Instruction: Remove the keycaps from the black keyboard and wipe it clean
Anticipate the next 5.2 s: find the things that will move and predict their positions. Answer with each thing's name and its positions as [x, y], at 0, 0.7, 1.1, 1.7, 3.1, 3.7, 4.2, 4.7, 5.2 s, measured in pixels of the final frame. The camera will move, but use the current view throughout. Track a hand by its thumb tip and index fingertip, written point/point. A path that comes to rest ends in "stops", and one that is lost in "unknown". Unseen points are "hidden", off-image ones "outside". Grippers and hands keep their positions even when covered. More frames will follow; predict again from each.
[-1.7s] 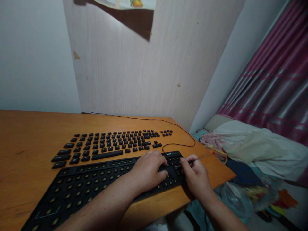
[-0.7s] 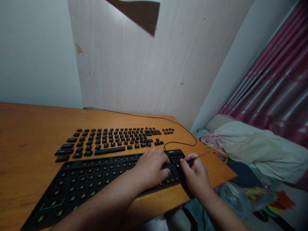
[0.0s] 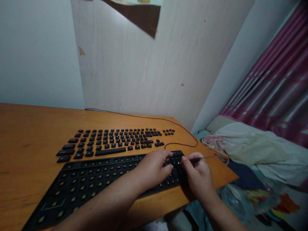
black-handled wire keycap puller: [194, 160] [187, 159] [179, 162] [179, 137] [179, 135] [195, 144] [197, 159] [191, 161] [192, 160]
small black keycap: [178, 163] [165, 155] [166, 156] [173, 138] [168, 137] stops
left hand: [171, 167]/[174, 159] [165, 161]/[167, 156] [167, 162]/[166, 155] [163, 151]/[162, 148] [163, 153]/[163, 152] [163, 157]/[165, 156] [163, 159]/[165, 158] [162, 160]/[166, 158] [166, 163]/[168, 162]
right hand: [184, 157]/[188, 160] [179, 156]/[175, 153] [172, 163]/[166, 157] [174, 139]/[173, 137] [172, 136]/[171, 135] [185, 145]/[188, 146] [186, 156]/[190, 161] [181, 159]/[185, 163] [182, 158]/[185, 163]

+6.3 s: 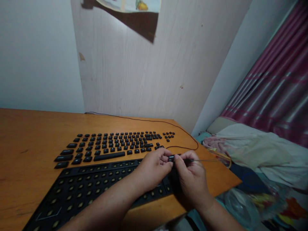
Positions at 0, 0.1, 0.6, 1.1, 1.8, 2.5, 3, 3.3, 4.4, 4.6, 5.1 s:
black-handled wire keycap puller: [189, 161] [187, 161] [181, 162] [180, 162] [177, 139] [177, 139] [177, 140] [182, 136] [201, 165] [198, 165] [197, 164]
small black keycap: [171, 158] [170, 157] [166, 158] [169, 158] [172, 139] stops
left hand: [173, 165]/[174, 158] [172, 163]/[173, 159] [166, 163]/[166, 154] [167, 162]/[166, 152] [163, 153]/[161, 150] [165, 155]/[163, 153] [165, 155]/[163, 153] [164, 156]/[163, 154] [163, 164]/[166, 161] [163, 165]/[167, 162] [165, 167]/[167, 165]
right hand: [177, 156]/[179, 163] [175, 157]/[175, 164] [173, 160]/[170, 155] [173, 162]/[170, 158] [174, 141]/[172, 140] [173, 141]/[171, 139] [173, 141]/[172, 139] [177, 136]/[175, 134] [189, 163]/[192, 168] stops

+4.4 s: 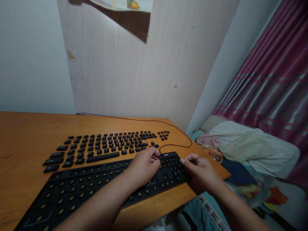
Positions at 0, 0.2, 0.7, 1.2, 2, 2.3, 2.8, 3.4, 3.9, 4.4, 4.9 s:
black-handled wire keycap puller: [193, 162] [191, 162] [190, 161] [195, 161] [180, 158] [182, 157] [170, 162] [174, 154] [176, 137] stops
small black keycap: hidden hidden hidden [182, 164] [162, 159] [163, 158] [160, 157] [165, 151] [172, 137] [169, 137] [169, 137]
left hand: [158, 162]/[161, 160] [158, 163]/[161, 160] [160, 166]/[162, 163] [160, 173]/[162, 168] [167, 163]/[169, 162] [165, 164]/[164, 159] [160, 158]/[160, 155] [159, 156]/[159, 150] [159, 153]/[157, 150] stops
right hand: [182, 160]/[185, 164] [179, 161]/[184, 165] [180, 160]/[184, 163] [185, 158]/[190, 162] [168, 155]/[172, 161] [171, 153]/[172, 156] [164, 165]/[161, 159] [167, 156]/[165, 152] [171, 139]/[171, 140] [170, 140]/[168, 139] [170, 139]/[169, 138]

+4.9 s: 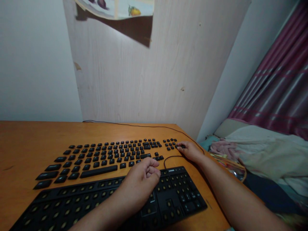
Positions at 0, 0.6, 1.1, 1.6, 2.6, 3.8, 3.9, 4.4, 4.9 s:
black-handled wire keycap puller: [183, 146] [185, 145] [197, 139] [206, 157] [199, 188] [194, 190] [195, 190] [204, 189] [203, 188]
left hand: [163, 171]/[160, 168] [163, 172]/[160, 168] [163, 174]/[161, 170] [165, 177]/[164, 176] [162, 179]/[165, 178] [167, 192]/[167, 184] [170, 199]/[169, 185] [171, 209]/[168, 191] [170, 208]/[169, 192]
right hand: [178, 148]/[176, 147] [179, 145]/[178, 145] [190, 138]/[191, 138] [195, 157]/[196, 157] [186, 188]/[190, 193] [184, 192]/[187, 192] [185, 191]/[188, 192] [191, 186]/[197, 190] [191, 185]/[197, 189]

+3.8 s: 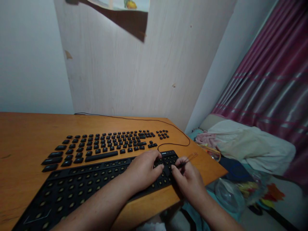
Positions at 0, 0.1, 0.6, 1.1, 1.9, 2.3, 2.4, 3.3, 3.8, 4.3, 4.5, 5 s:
black-handled wire keycap puller: [181, 165] [182, 165] [189, 163] [188, 163] [183, 172] [185, 163] [183, 163] [179, 143] [170, 139] [170, 140] [170, 140] [186, 145]
small black keycap: hidden hidden hidden [175, 169] [173, 169] [168, 161] [167, 160] [169, 142] [163, 141] stops
left hand: [161, 167]/[161, 162] [164, 172]/[162, 163] [164, 178]/[162, 167] [164, 177]/[162, 168] [163, 176]/[162, 169] [166, 166]/[168, 160] [166, 164]/[168, 159] [158, 157]/[159, 154] [159, 167]/[161, 161] stops
right hand: [174, 167]/[176, 167] [175, 167]/[177, 167] [179, 162]/[184, 164] [179, 161]/[183, 164] [176, 172]/[176, 172] [174, 160]/[172, 165] [172, 159]/[170, 165] [171, 144]/[170, 143] [165, 142]/[164, 142] [165, 142]/[163, 141] [164, 142]/[163, 141] [178, 145]/[179, 144]

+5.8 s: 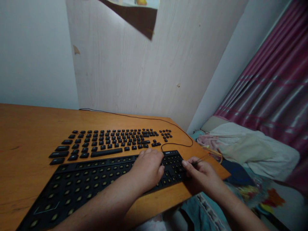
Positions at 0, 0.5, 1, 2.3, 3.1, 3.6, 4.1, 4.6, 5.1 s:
black-handled wire keycap puller: [194, 164] [188, 162] [191, 164] [183, 155] [177, 159] [177, 138] [175, 139] [181, 137] [200, 155]
small black keycap: hidden hidden [180, 170] [167, 155] [166, 155] [172, 139] [169, 139] stops
left hand: [163, 167]/[163, 163] [163, 167]/[163, 164] [164, 169]/[163, 164] [167, 161]/[170, 159] [164, 160]/[164, 153] [163, 157]/[164, 155] [162, 158]/[164, 156] [162, 158]/[164, 157] [162, 159]/[164, 159]
right hand: [184, 162]/[186, 170] [179, 163]/[182, 170] [181, 163]/[184, 169] [173, 152]/[174, 157] [170, 159]/[168, 155] [173, 141]/[172, 140] [171, 142]/[169, 140] [175, 138]/[174, 136] [190, 154]/[194, 158]

